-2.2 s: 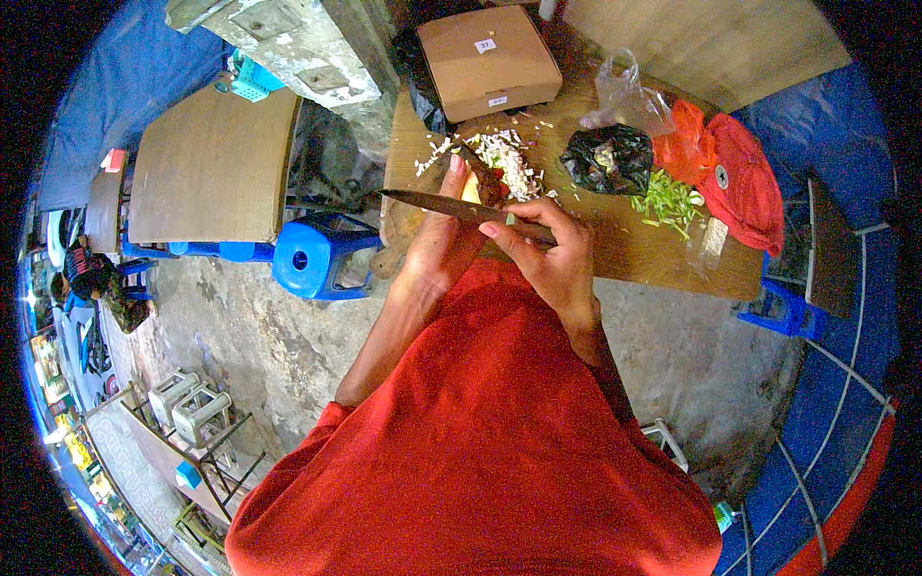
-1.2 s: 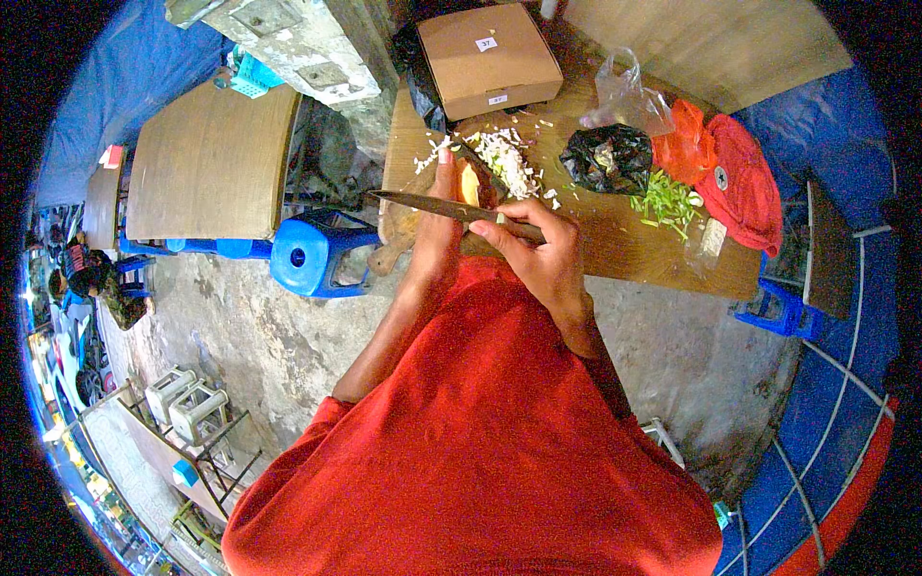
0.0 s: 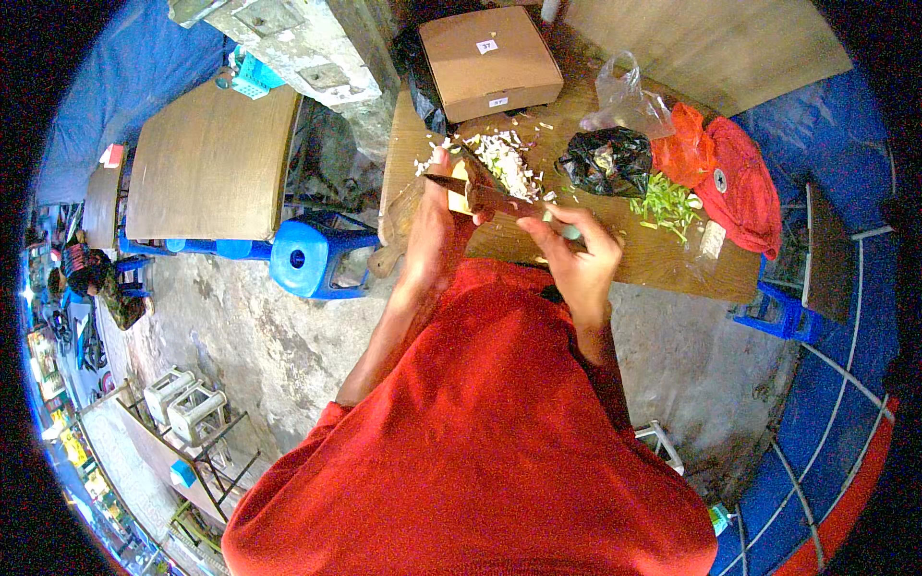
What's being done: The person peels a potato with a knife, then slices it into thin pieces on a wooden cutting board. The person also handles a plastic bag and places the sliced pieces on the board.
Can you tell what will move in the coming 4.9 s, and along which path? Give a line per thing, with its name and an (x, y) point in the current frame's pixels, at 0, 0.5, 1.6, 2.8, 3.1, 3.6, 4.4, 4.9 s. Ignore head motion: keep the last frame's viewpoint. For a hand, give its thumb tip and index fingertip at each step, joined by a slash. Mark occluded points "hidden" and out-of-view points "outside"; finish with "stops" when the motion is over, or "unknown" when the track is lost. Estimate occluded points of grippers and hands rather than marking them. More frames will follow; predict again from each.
potato: (465, 187) (486, 205) (480, 207) (467, 202) (474, 193) (475, 186) (479, 183) (487, 184)
pointed kitchen knife: (497, 200) (483, 217) (509, 193) (513, 193) (458, 216) (461, 210) (463, 204) (468, 203)
left hand: (440, 154)/(484, 182) (454, 173)/(487, 196) (462, 157)/(491, 197) (443, 164)/(486, 181) (458, 163)/(489, 171) (455, 151)/(496, 160) (453, 156)/(498, 163) (462, 155)/(494, 169)
right hand: (524, 225)/(548, 210) (516, 232)/(539, 215) (535, 215)/(548, 208) (535, 217)/(548, 212) (481, 236)/(499, 219) (479, 230)/(504, 216) (481, 226)/(505, 212) (491, 225)/(517, 215)

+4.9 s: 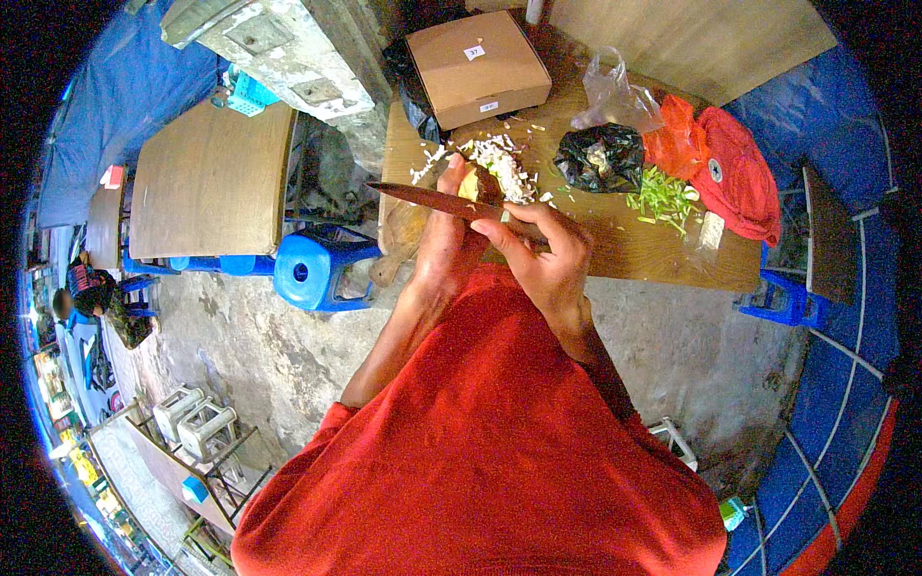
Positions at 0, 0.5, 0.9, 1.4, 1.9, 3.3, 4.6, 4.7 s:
potato: (477, 186) (485, 186) (487, 192) (487, 195) (493, 205) (477, 214) (471, 179) (479, 184)
pointed kitchen knife: (460, 206) (476, 206) (483, 212) (485, 208) (488, 215) (536, 178) (477, 213) (470, 214)
left hand: (451, 159)/(484, 171) (458, 159)/(484, 182) (462, 159)/(495, 188) (463, 171)/(504, 181) (463, 180)/(503, 194) (469, 163)/(499, 214) (448, 148)/(490, 171) (452, 150)/(495, 172)
right hand: (483, 226)/(508, 214) (504, 228)/(530, 212) (510, 234)/(540, 219) (511, 232)/(539, 217) (519, 236)/(543, 215) (554, 206)/(566, 199) (499, 230)/(516, 217) (489, 230)/(510, 215)

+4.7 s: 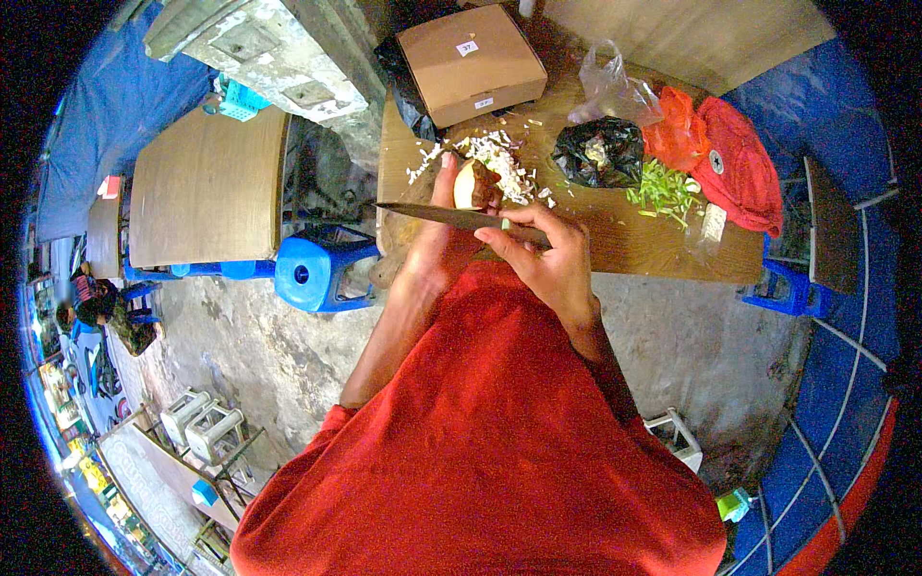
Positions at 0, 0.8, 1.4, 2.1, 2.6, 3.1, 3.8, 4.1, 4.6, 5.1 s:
potato: (474, 187) (474, 186) (489, 193) (477, 214) (478, 196) (472, 198) (461, 205) (473, 194) (468, 214) (461, 220)
pointed kitchen knife: (465, 219) (467, 211) (489, 203) (510, 199) (478, 208) (471, 212) (502, 195) (469, 208) (509, 189) (541, 167)
left hand: (444, 154)/(490, 174) (456, 175)/(473, 178) (467, 160)/(496, 181) (461, 174)/(492, 199) (452, 163)/(495, 184) (442, 165)/(480, 187) (429, 158)/(476, 192) (439, 167)/(481, 185) (438, 167)/(481, 194) (434, 178)/(481, 217)
right hand: (485, 236)/(506, 219) (487, 229)/(512, 218) (514, 228)/(537, 213) (530, 220)/(548, 209) (502, 226)/(515, 214) (495, 229)/(512, 215) (527, 214)/(539, 210) (491, 226)/(511, 213) (535, 211)/(547, 205) (560, 189)/(569, 191)

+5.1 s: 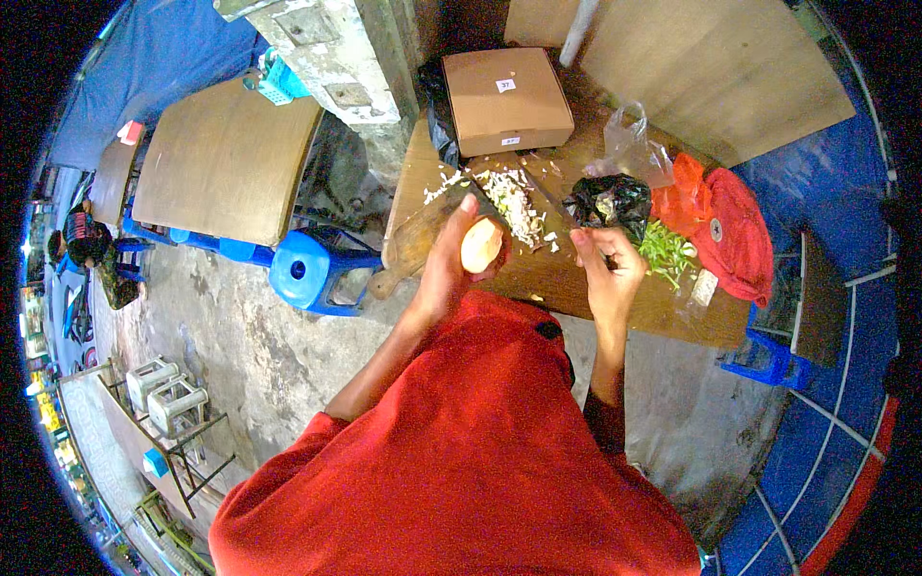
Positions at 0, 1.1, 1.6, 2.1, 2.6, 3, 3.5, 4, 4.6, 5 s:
potato: (481, 245) (498, 216) (494, 208) (505, 212) (496, 226) (499, 223) (493, 226) (482, 232) (468, 232) (470, 229)
pointed kitchen knife: (559, 210) (484, 239) (482, 229) (504, 226) (570, 215) (493, 237) (491, 237) (487, 240) (497, 238) (475, 241)
left hand: (464, 201)/(499, 246) (473, 192)/(506, 229) (471, 185)/(505, 217) (481, 187)/(523, 215) (477, 198)/(510, 213) (481, 192)/(512, 212) (471, 193)/(501, 216) (455, 192)/(496, 205) (440, 191)/(482, 212) (444, 190)/(484, 203)
right hand: (573, 234)/(581, 236) (502, 258)/(522, 247) (497, 252)/(521, 241) (524, 252)/(548, 242) (571, 242)/(587, 239) (514, 259)/(535, 249) (518, 257)/(538, 250) (511, 261)/(528, 255) (520, 260)/(534, 250) (495, 259)/(511, 251)

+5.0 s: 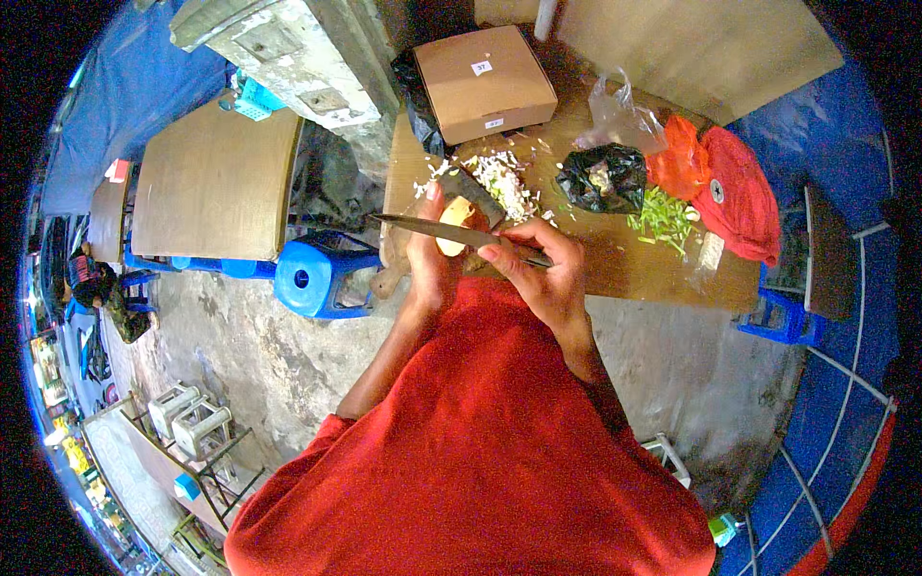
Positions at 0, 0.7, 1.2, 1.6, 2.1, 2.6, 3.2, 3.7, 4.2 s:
potato: (455, 223) (453, 235) (467, 228) (468, 207) (476, 208) (479, 205) (471, 219) (494, 212) (487, 215)
pointed kitchen knife: (461, 235) (463, 244) (520, 201) (491, 217) (465, 231) (482, 215) (557, 198) (478, 234) (483, 232)
left hand: (423, 186)/(466, 194) (425, 196)/(472, 203) (437, 193)/(490, 222) (450, 183)/(490, 188) (451, 187)/(481, 191) (451, 178)/(484, 200) (449, 182)/(487, 216) (461, 180)/(505, 201) (460, 181)/(496, 204)
right hand: (483, 252)/(500, 241) (485, 257)/(502, 245) (538, 226)/(549, 220) (511, 239)/(525, 230) (486, 250)/(510, 233) (506, 240)/(528, 226) (554, 228)/(575, 216) (496, 254)/(521, 238) (507, 251)/(533, 236)

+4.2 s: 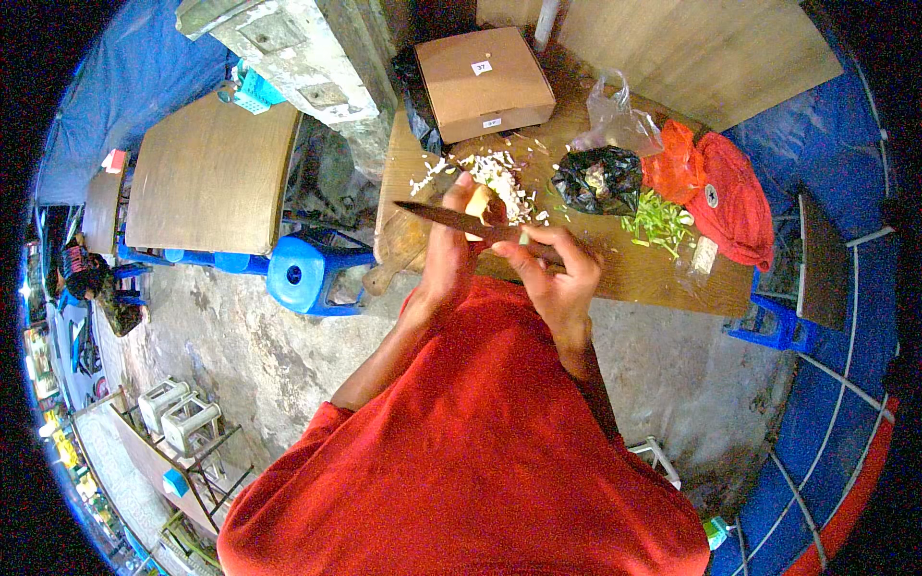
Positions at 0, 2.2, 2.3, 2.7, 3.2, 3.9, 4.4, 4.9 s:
potato: (484, 209) (469, 227) (470, 220) (477, 211) (480, 209) (469, 208) (474, 211) (479, 207)
pointed kitchen knife: (480, 226) (509, 229) (500, 234) (469, 236) (470, 227) (467, 235) (482, 225) (481, 231)
left hand: (458, 174)/(493, 198) (453, 182)/(495, 218) (457, 181)/(498, 212) (450, 181)/(485, 189) (452, 178)/(483, 203) (445, 177)/(482, 207) (452, 177)/(473, 204) (465, 170)/(499, 204)
right hand: (503, 245)/(530, 231) (533, 246)/(547, 237) (521, 252)/(536, 242) (491, 255)/(515, 240) (493, 248)/(518, 236) (489, 256)/(511, 239) (511, 242)/(532, 232) (502, 252)/(523, 238)

